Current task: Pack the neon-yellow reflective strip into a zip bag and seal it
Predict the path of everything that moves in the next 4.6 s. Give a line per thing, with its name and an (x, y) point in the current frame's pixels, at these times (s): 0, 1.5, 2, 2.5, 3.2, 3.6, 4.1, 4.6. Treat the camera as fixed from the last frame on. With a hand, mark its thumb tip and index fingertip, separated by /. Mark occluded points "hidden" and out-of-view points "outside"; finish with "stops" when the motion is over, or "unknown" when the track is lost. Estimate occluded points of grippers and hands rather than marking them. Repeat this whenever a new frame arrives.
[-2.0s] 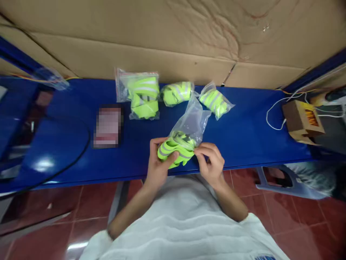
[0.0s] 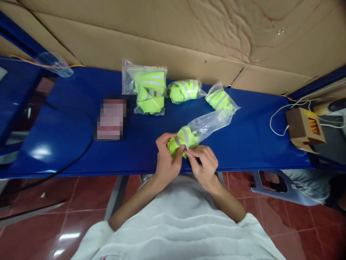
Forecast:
neon-yellow reflective strip: (182, 142) (182, 144) (181, 139) (189, 138) (188, 135) (191, 127) (184, 120) (181, 121)
clear zip bag: (208, 125) (193, 113) (195, 117) (191, 120) (179, 119) (186, 127) (179, 120) (178, 122)
left hand: (182, 146)/(172, 136) (184, 146)/(174, 130) (177, 140)/(169, 130) (182, 140)/(181, 133) (188, 144)/(190, 141) (182, 138)/(194, 110) (188, 137)/(191, 107) (195, 131)/(205, 115)
right hand: (188, 153)/(187, 153) (196, 145)/(200, 145) (188, 154)/(187, 151) (200, 146)/(198, 138) (195, 148)/(192, 134) (198, 124)/(195, 116) (191, 123)/(186, 118) (190, 129)/(194, 133)

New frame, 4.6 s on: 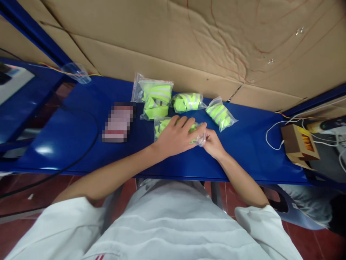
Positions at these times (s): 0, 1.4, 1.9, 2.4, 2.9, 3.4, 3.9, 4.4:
neon-yellow reflective strip: (182, 129) (173, 146) (178, 153) (177, 151) (178, 149) (183, 150) stops
clear zip bag: (180, 130) (174, 148) (178, 153) (177, 151) (179, 149) (183, 149) stops
left hand: (195, 139)/(204, 125) (167, 134)/(167, 116) (180, 134)/(179, 126) (177, 129)/(177, 125) (178, 128)/(176, 124) (178, 131)/(175, 134) (179, 131)/(177, 133) (180, 132)/(178, 135)
right hand: (190, 137)/(194, 141) (191, 138)/(190, 145) (192, 135)/(193, 131) (195, 133)/(195, 130) (197, 132)/(200, 133) (199, 129)/(202, 134) (197, 131)/(201, 135) (195, 133)/(199, 136)

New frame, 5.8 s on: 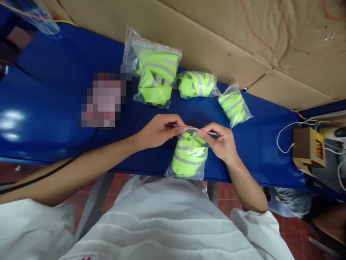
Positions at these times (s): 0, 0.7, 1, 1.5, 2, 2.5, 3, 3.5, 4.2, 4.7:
neon-yellow reflective strip: (190, 155) (188, 160) (188, 161) (187, 161) (187, 156) (189, 153) (186, 150) (187, 146) (188, 124) (191, 111)
clear zip bag: (190, 154) (188, 159) (188, 160) (187, 160) (187, 155) (189, 151) (186, 149) (187, 144) (188, 124) (189, 111)
left hand: (190, 131)/(184, 132) (192, 135)/(188, 136) (191, 135)/(188, 136) (191, 136)/(190, 135) (189, 130)/(181, 135) (189, 128)/(184, 134) (189, 126)/(184, 127) (186, 120)/(187, 121) (183, 128)/(187, 98) (184, 124)/(200, 123)
right hand: (197, 133)/(201, 136) (193, 136)/(195, 137) (192, 138)/(193, 137) (191, 136)/(192, 137) (198, 133)/(198, 135) (204, 130)/(202, 132) (203, 128)/(206, 133) (207, 127)/(208, 129) (227, 110)/(230, 105) (202, 125)/(212, 103)

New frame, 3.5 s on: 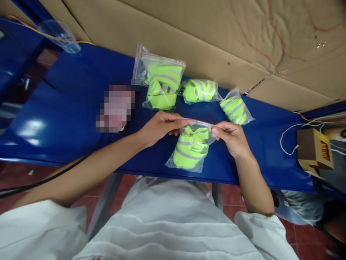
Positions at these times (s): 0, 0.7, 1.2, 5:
neon-yellow reflective strip: (191, 147) (192, 128) (196, 116) (202, 81)
clear zip bag: (191, 146) (193, 128) (196, 116) (203, 81)
bagged neon-yellow reflective strip: (161, 96) (161, 96) (161, 96) (171, 101)
left hand: (190, 123)/(191, 125) (188, 131)/(191, 103) (188, 127)/(203, 126) (184, 108)/(177, 83)
right hand: (210, 129)/(210, 132) (228, 114)/(231, 108) (205, 128)/(214, 108) unknown

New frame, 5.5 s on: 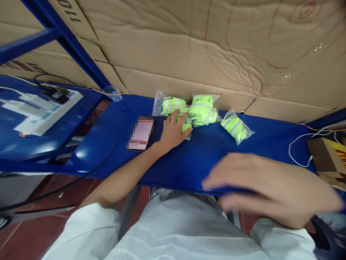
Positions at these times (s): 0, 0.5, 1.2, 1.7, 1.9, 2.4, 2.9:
bagged neon-yellow reflective strip: (236, 128) (236, 128) (236, 128) (234, 124) (229, 124) (208, 136) (210, 141)
left hand: (190, 128)/(186, 113) (190, 130)/(187, 114) (188, 129)/(187, 115) (188, 128)/(185, 113) (192, 130)/(191, 129) (198, 136)/(194, 143) (204, 149)/(199, 151)
right hand: (226, 217)/(207, 201) (204, 143)/(202, 143) (204, 144)/(202, 142) (228, 126)/(237, 116) (227, 130)/(228, 117) (208, 148)/(203, 137) (203, 150)/(208, 157)

